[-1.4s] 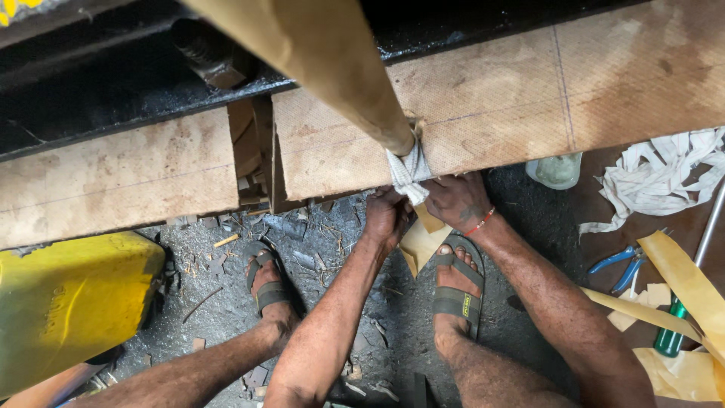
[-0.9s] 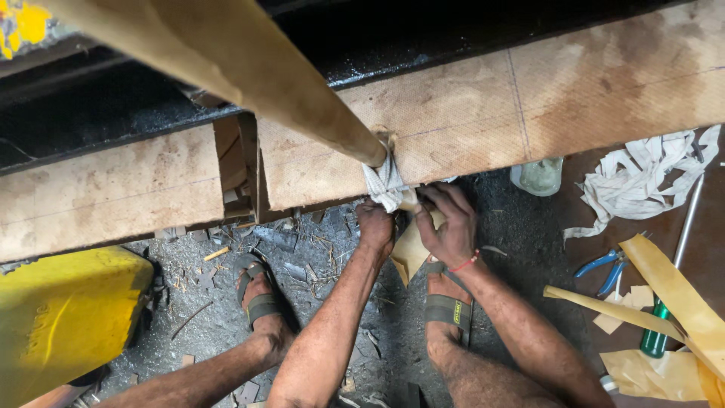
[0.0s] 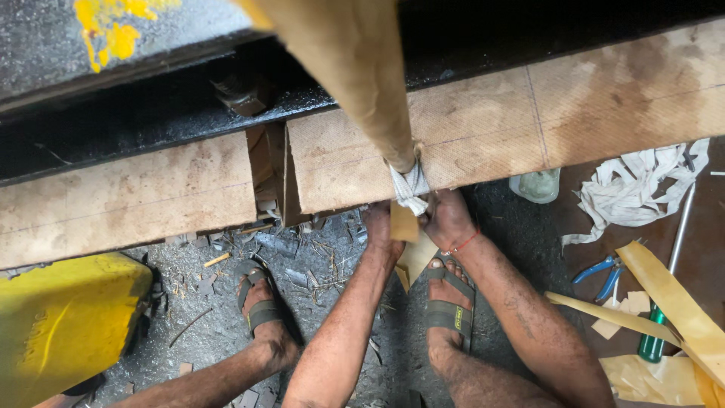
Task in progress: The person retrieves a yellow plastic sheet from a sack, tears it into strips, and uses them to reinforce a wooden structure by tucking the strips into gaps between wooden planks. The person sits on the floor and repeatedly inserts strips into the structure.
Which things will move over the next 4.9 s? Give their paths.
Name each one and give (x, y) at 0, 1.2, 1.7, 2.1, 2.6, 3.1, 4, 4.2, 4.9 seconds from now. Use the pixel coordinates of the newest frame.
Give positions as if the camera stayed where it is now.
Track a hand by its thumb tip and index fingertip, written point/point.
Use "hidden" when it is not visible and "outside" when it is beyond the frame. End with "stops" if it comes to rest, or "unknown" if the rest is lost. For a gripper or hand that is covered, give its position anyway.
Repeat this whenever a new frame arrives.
short narrow tan paper strip: (403, 222) (406, 197) (412, 230) (419, 222) (408, 194) (403, 194) (410, 195) (413, 199) (411, 193)
left hand: (395, 201)/(399, 196) (399, 203)/(400, 198) (406, 228)/(411, 242) (385, 209)/(391, 199) (383, 189)/(391, 186) (399, 201)/(397, 192) (399, 200)/(406, 200) (407, 201)/(410, 216) (402, 196)/(402, 190)
right hand: (431, 180)/(413, 180) (423, 211)/(424, 191) (409, 208)/(406, 206) (417, 206)/(406, 204) (419, 219)/(407, 188) (409, 211)/(407, 188) (412, 210)/(414, 214) (423, 200)/(420, 196) (421, 179)/(409, 181)

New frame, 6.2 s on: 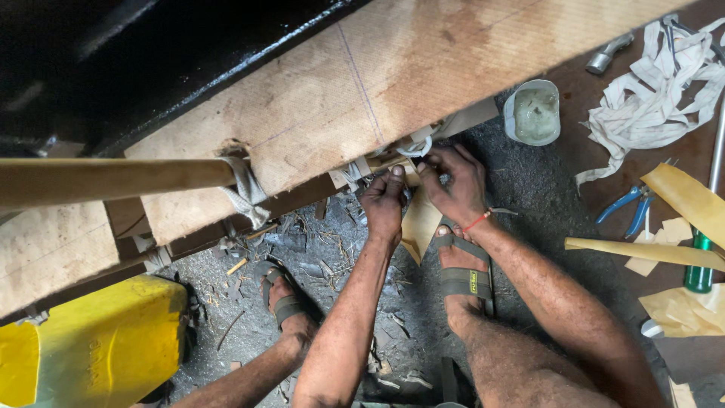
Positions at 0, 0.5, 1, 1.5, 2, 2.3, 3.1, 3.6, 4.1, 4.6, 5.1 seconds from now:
short narrow tan paper strip: (409, 173) (412, 182) (403, 173) (393, 167) hidden hidden (386, 168) (395, 174) (396, 171) (391, 170) (390, 169)
left hand: (398, 173)/(406, 176) (395, 169)/(390, 163) (394, 164)/(392, 152) (392, 185)/(387, 167) (396, 163)/(391, 157) (379, 157)/(381, 152) (393, 176)/(387, 161) (387, 168)/(386, 159) (387, 173)/(384, 165) (383, 182)/(380, 171) (358, 185)/(381, 173)
right hand: (423, 168)/(421, 152) (408, 170)/(403, 171) (407, 160)/(404, 159) (398, 159)/(396, 153) (421, 189)/(409, 166) (425, 192)/(401, 153) (407, 202)/(394, 170) (447, 179)/(450, 154) (521, 148)/(530, 139) (523, 152)/(530, 141) (422, 199)/(390, 173)

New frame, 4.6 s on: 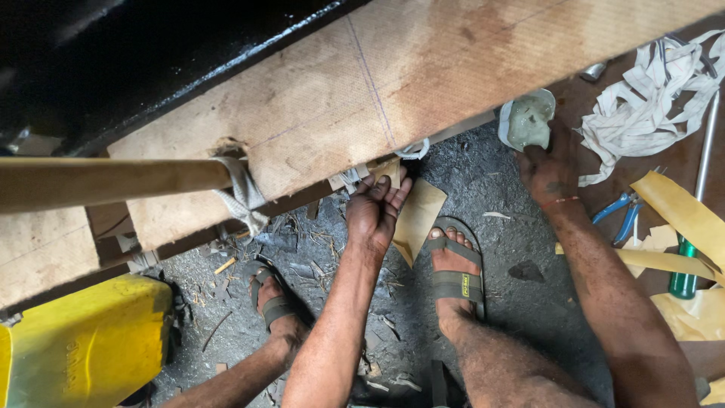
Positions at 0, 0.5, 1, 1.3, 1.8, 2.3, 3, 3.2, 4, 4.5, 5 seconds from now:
short narrow tan paper strip: (387, 171) (387, 169) (390, 174) (388, 173) (387, 171) (384, 172) (376, 170) (376, 166) (374, 165) (381, 166) (380, 168)
left hand: (379, 182)/(377, 171) (355, 185)/(377, 173) (354, 187)/(380, 172) (354, 186)/(376, 173) (352, 186)/(376, 173) (351, 187)/(375, 171) (384, 179)/(375, 163) (384, 170)/(378, 160) (366, 165)/(378, 164) (368, 164)/(371, 158) (366, 165)/(382, 177)
right hand: (519, 156)/(527, 146) (419, 201)/(388, 174) (426, 192)/(418, 163) (422, 196)/(397, 175) (417, 207)/(385, 180) (416, 195)/(397, 173) (389, 169)/(382, 161) (391, 165)/(384, 158) (405, 186)/(390, 160) (393, 191)/(381, 166) (392, 170)/(384, 159)

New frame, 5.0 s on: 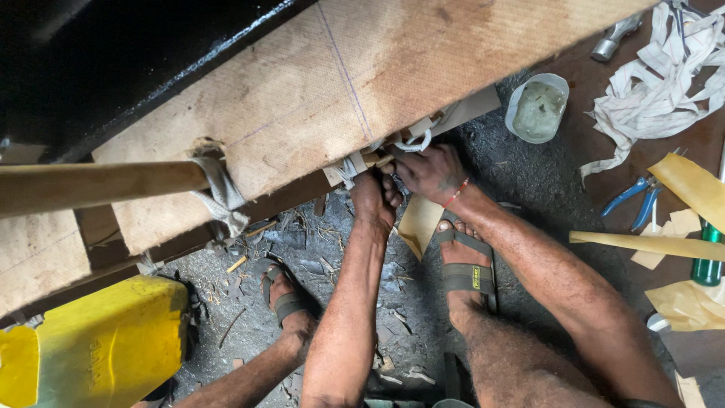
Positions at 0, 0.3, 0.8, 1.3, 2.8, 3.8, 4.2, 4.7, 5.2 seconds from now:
wide yellow-tan paper strip: (419, 223) (419, 223) (419, 223) (424, 213) outside outside outside outside outside
left hand: (370, 159)/(386, 171) (358, 177)/(375, 178) (376, 165)/(382, 164) (358, 158)/(366, 161) outside/(416, 393) outside outside outside outside
right hand: (396, 163)/(387, 152) (390, 158)/(385, 151) (447, 206)/(450, 193) (426, 229)/(433, 204) outside outside outside outside outside

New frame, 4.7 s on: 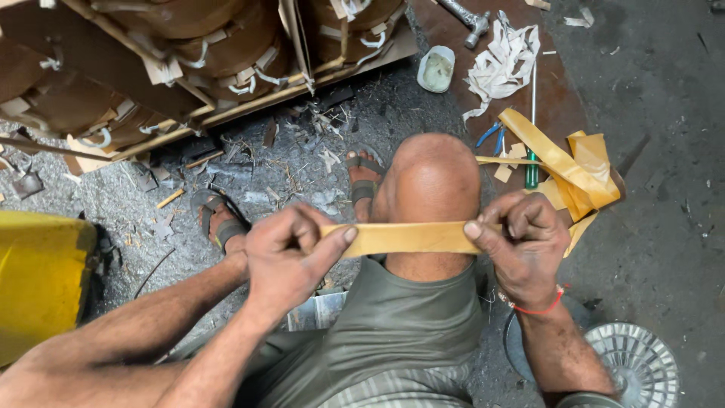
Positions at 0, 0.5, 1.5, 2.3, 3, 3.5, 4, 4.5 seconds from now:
wide yellow-tan paper strip: (408, 238) (477, 215) (365, 148) (323, 160) (305, 147) (315, 147) (320, 151) (319, 168)
left hand: (344, 232)/(307, 248) (436, 218)/(408, 168) (331, 166)/(332, 171) (320, 158)/(322, 163) (301, 135)/(305, 132) (322, 150)/(325, 136) (324, 159)/(331, 142) (322, 161)/(327, 141)
right hand: (473, 227)/(513, 238) (533, 178)/(564, 170) (394, 126)/(403, 100) (437, 102)/(443, 85) (405, 114)/(419, 92) (329, 139)/(313, 131) (334, 144)/(319, 138) (334, 150)/(309, 140)

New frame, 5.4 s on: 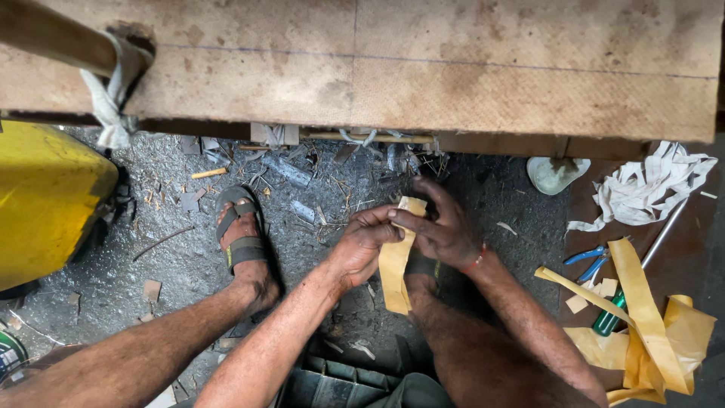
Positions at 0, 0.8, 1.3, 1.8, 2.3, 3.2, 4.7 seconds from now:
wide yellow-tan paper strip: (397, 254) (411, 187) (405, 186) (402, 178) (405, 182) (425, 194) hidden
left hand: (398, 236)/(413, 214) (414, 153)/(415, 138) (416, 152)/(417, 134) (412, 154)/(413, 143) (419, 149)/(412, 136) (399, 146)/(413, 143) (412, 150)/(412, 150)
right hand: (416, 226)/(395, 213) (430, 169)/(434, 139) (424, 151)/(422, 134) (424, 160)/(421, 144) (409, 182)/(421, 171) (430, 161)/(419, 151) (420, 172)/(431, 137)

